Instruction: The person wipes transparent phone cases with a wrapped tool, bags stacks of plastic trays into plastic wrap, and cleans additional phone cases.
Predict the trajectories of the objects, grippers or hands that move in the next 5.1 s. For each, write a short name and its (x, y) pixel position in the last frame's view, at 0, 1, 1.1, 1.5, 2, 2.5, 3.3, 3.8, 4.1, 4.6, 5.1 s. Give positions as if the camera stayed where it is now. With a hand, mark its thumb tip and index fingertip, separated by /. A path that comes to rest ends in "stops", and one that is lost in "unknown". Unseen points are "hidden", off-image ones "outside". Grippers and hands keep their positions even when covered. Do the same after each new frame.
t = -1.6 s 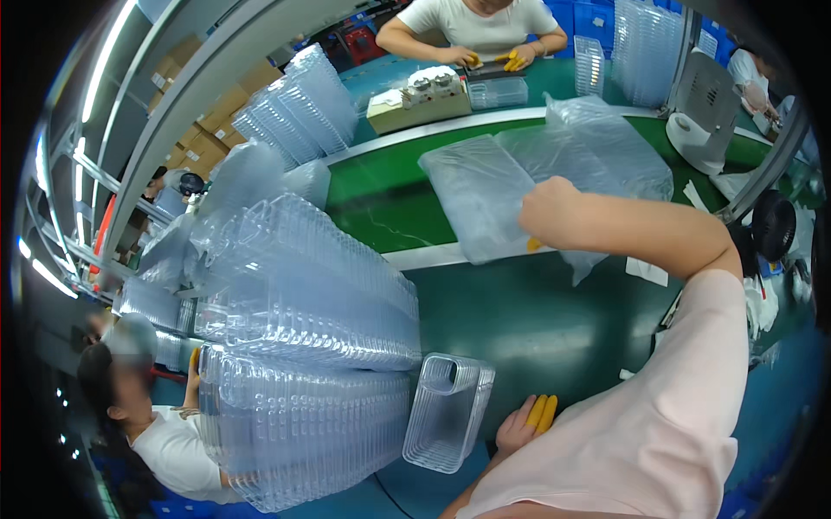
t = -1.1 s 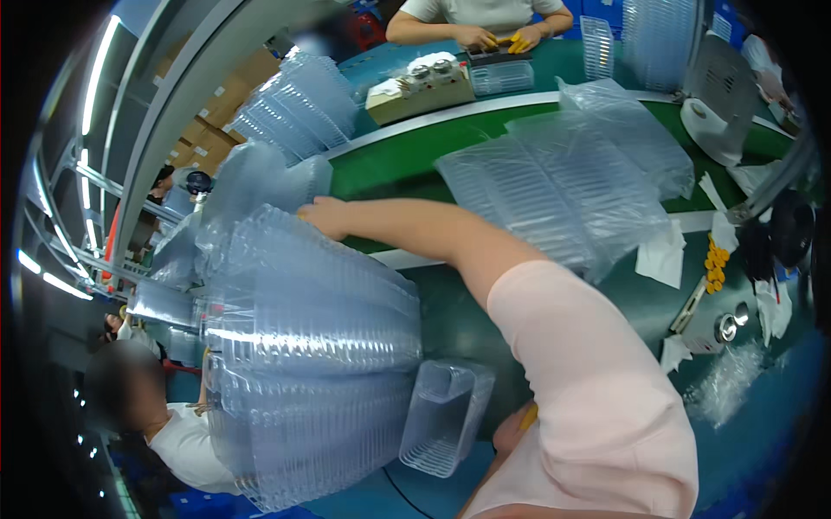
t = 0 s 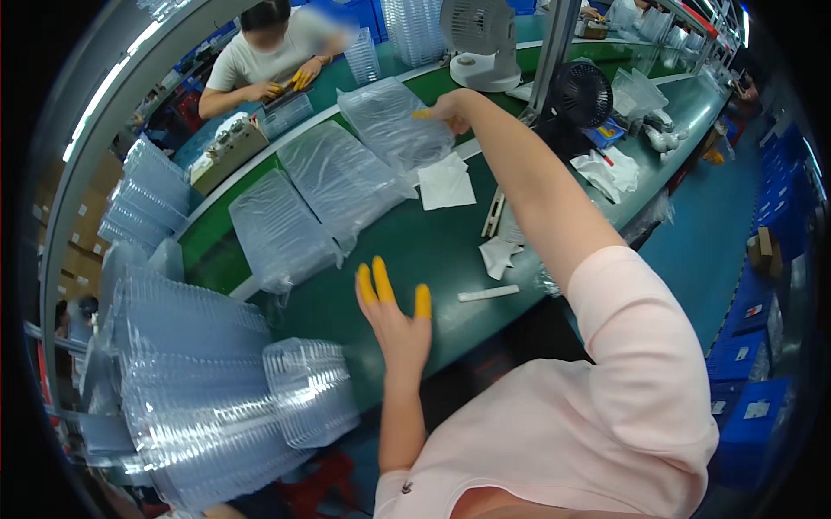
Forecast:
stack of clear phone cases: (282, 234) (282, 234) (282, 234) (282, 234) (253, 247) (234, 204) (490, 389) (454, 355) (453, 362) (402, 361) (447, 311)
clear plastic bag: (282, 234) (282, 234) (282, 234) (282, 234) (253, 247) (234, 204) (490, 389) (454, 355) (453, 362) (402, 361) (447, 311)
bagged stack of clear phone cases: (393, 125) (318, 182) (317, 183) (378, 215) stops
left hand: (421, 292)/(381, 263) (280, 194)/(283, 191) (282, 197)/(284, 195) (315, 257)/(287, 264) (282, 227)/(253, 230) (155, 191)/(131, 200) (430, 467)/(353, 457) (398, 414)/(377, 389) (396, 437)/(377, 410) (370, 501)/(338, 464) (358, 394)/(337, 371)
right hand: (428, 130)/(447, 129) (341, 177)/(337, 175) (340, 181)/(335, 179) (458, 233)/(444, 187) (576, 314)/(562, 310) (469, 316)/(450, 268) (554, 303)/(518, 281) (520, 321)/(509, 277) (513, 370)/(507, 334) (496, 286)/(485, 263) (533, 258)/(514, 238)

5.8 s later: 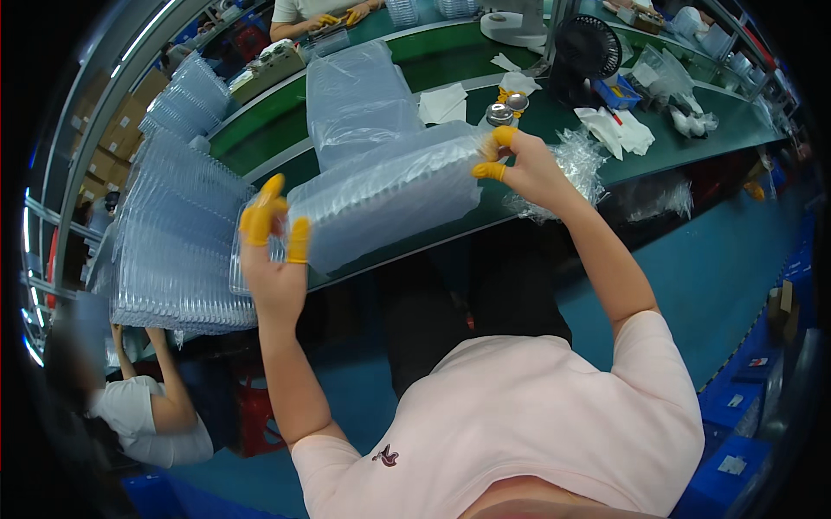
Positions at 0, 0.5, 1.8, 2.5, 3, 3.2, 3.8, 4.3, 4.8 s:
stack of clear phone cases: (387, 197) (402, 190) (400, 195) (388, 190) (398, 195) (390, 197) (372, 207) (388, 198) (378, 200)
clear plastic bag: (387, 197) (402, 190) (405, 189) (396, 184) (403, 191) (395, 193) (373, 199) (388, 182) (378, 190)
left hand: (315, 224)/(284, 184) (407, 209)/(384, 161) (401, 228)/(385, 162) (381, 222)/(367, 191) (374, 276)/(355, 190) (370, 235)/(330, 183) (301, 214)/(288, 217) (328, 233)/(290, 178) (266, 198)/(277, 189)
right hand: (477, 174)/(489, 156) (456, 132)/(454, 127) (438, 220)/(450, 163) (441, 220)/(461, 164) (439, 227)/(451, 178) (439, 225)/(447, 182) (433, 230)/(437, 181) (440, 218)/(442, 171) (449, 224)/(442, 179)

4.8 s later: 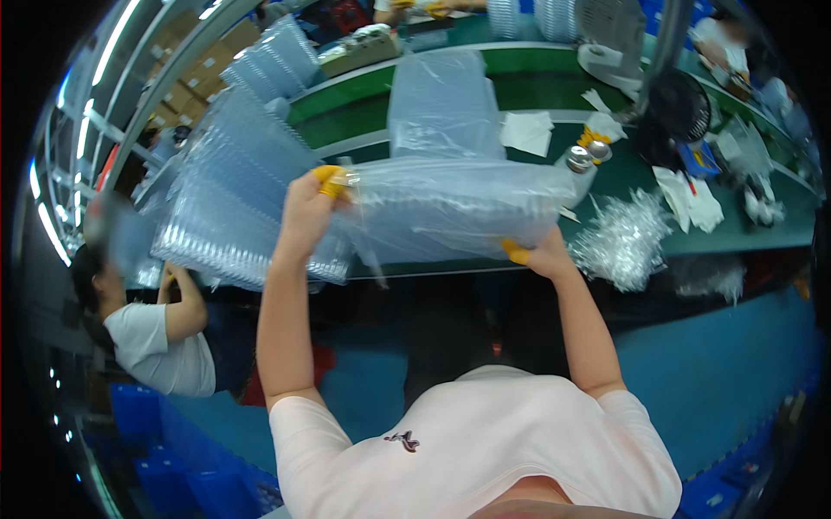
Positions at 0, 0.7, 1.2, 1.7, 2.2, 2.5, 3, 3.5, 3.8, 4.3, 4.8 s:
stack of clear phone cases: (448, 211) (449, 210) (464, 215) (468, 235) (485, 223) (460, 233) (439, 244) (462, 231) (458, 225) (464, 212) (464, 212)
clear plastic bag: (451, 204) (450, 195) (459, 178) (467, 258) (480, 255) (465, 270) (470, 270) (479, 259) (485, 254) (487, 266) (459, 233)
left hand: (340, 182)/(353, 176) (372, 215)/(371, 175) (378, 215)/(355, 210) (354, 208)/(379, 211) (405, 277)/(387, 256) (405, 279)/(385, 267) (386, 213)/(391, 191) (400, 227)/(404, 215) (394, 265)/(345, 220) (421, 251)/(391, 233) (407, 264)/(399, 250)
right hand: (509, 255)/(514, 208) (541, 237)/(577, 179) (555, 170)/(546, 152) (551, 188)/(541, 178) (551, 249)/(572, 194) (536, 262)/(558, 226) (534, 252)/(576, 197) (539, 254)/(561, 209) (538, 251)/(552, 210) (557, 242)/(575, 215) (528, 251)/(538, 204)

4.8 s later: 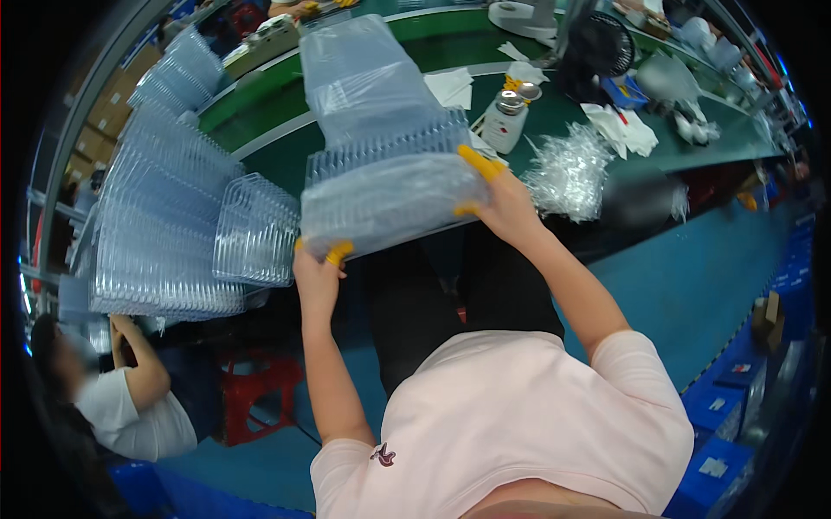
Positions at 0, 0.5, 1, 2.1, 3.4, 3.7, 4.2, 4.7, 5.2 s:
stack of clear phone cases: (387, 169) (387, 169) (387, 169) (387, 169) (395, 169) (409, 180) (479, 145) (448, 137) (393, 188)
clear plastic bag: (392, 202) (358, 246) (408, 204) hidden hidden hidden hidden hidden hidden
left hand: (345, 249)/(332, 237) (313, 255)/(312, 245) (331, 275)/(297, 238) (296, 226)/(299, 208) (301, 233)/(293, 217) (396, 178)/(394, 162) (447, 185)/(446, 174) (374, 180)/(370, 171) (316, 227)/(303, 214)
right hand: (469, 204)/(470, 154) (419, 262)/(401, 247) (443, 209)/(451, 178) (611, 205)/(619, 196) unknown

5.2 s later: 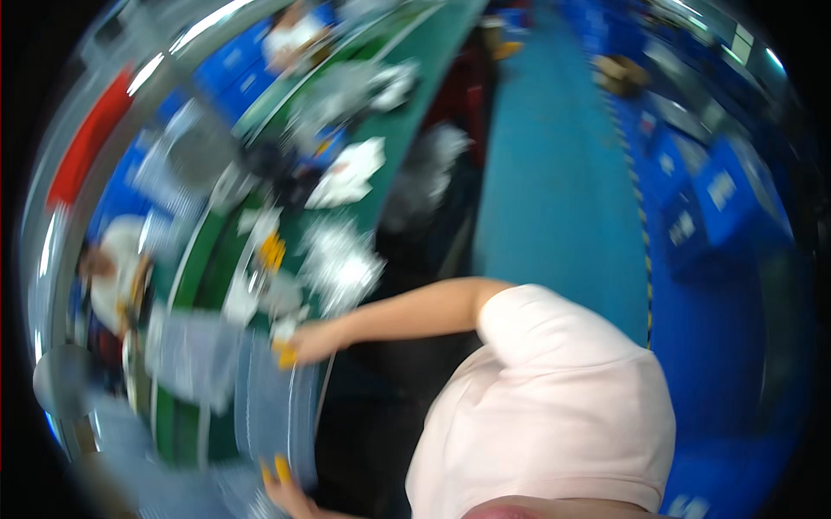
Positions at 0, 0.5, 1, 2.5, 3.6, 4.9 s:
stack of clear phone cases: (277, 405) (276, 420) (299, 408) (220, 366) (211, 385) (211, 385)
white wrapped tool: (300, 313) (300, 313) (300, 313) hidden (296, 328) (268, 381)
left hand: (279, 460)/(267, 457) (300, 471)/(276, 474) (304, 473)/(297, 464) (231, 430)/(232, 405) (199, 418)/(158, 428) (300, 448)/(286, 397)
right hand: (289, 367)/(287, 357) (321, 383)/(289, 350) (325, 348)/(306, 327) (228, 359)/(183, 366) (317, 318)/(312, 316) (271, 390)/(271, 376)

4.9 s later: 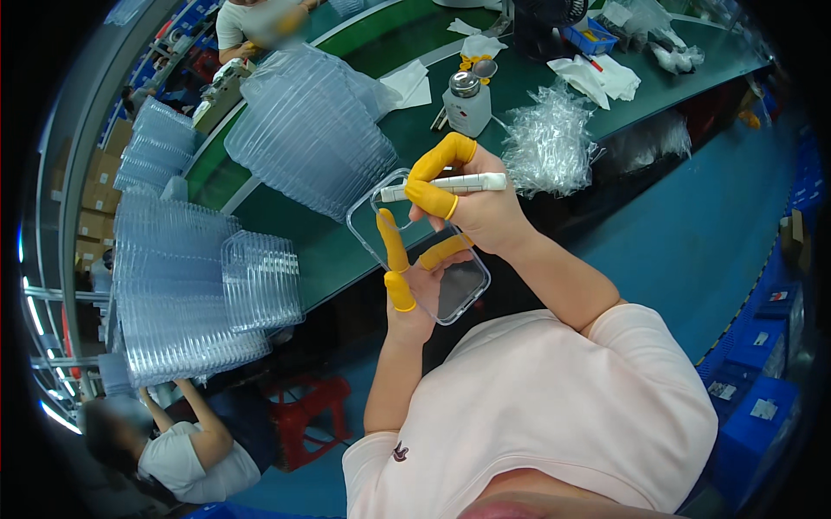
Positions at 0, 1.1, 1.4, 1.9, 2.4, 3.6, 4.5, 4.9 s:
white wrapped tool: (444, 187) (492, 190) (419, 231) (466, 256) (605, 85) (456, 166) (458, 168) (450, 252)
clear phone case: (418, 247) (414, 249) (419, 243) (378, 253) (385, 228) hidden (396, 238) (397, 235)
left hand: (383, 275)/(397, 210) (375, 273)/(404, 216) (408, 264)/(418, 221) (343, 285)/(357, 227) (390, 265)/(346, 238) unknown
right hand: (414, 195)/(421, 181) (438, 201)/(434, 177) (398, 225)/(392, 200) (440, 270)/(448, 260) (585, 93)/(586, 74) (439, 172)/(434, 177) (441, 175)/(434, 177) (442, 239)/(442, 228)

